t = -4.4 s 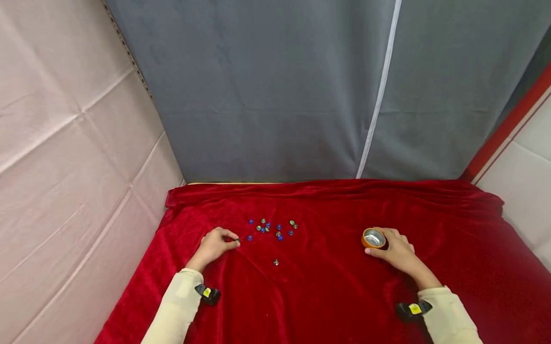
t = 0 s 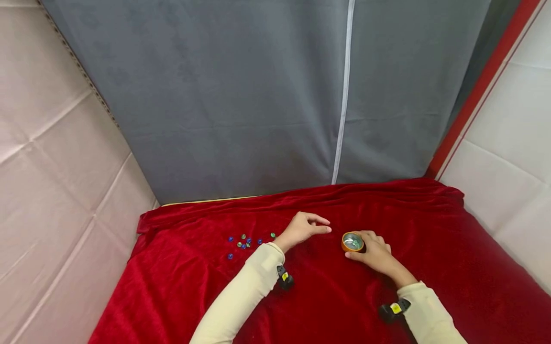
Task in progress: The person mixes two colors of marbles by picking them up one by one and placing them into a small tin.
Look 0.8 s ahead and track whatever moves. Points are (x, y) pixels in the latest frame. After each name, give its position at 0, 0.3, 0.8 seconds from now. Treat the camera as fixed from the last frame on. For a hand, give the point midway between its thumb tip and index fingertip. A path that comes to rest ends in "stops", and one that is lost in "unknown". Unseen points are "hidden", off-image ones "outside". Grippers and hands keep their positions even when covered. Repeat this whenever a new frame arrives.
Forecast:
left hand: (331, 229) (316, 225) (288, 219)

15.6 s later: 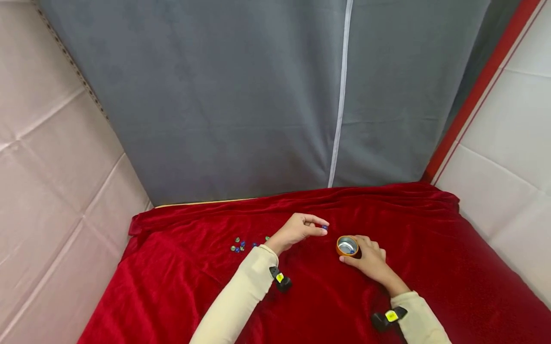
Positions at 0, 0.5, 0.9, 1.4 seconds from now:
blue glass marble: (325, 227) (339, 231) (342, 234) hidden
left hand: (327, 230) (342, 234) (346, 238) (346, 238)

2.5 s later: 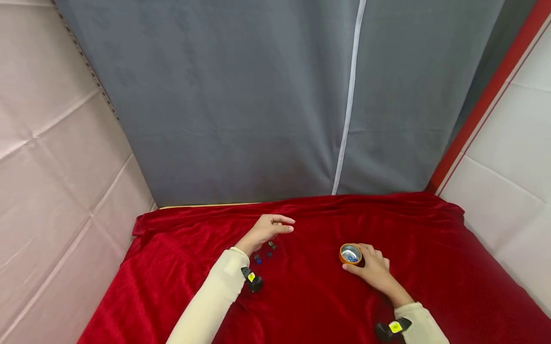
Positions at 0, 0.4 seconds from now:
left hand: (293, 227) (273, 228)

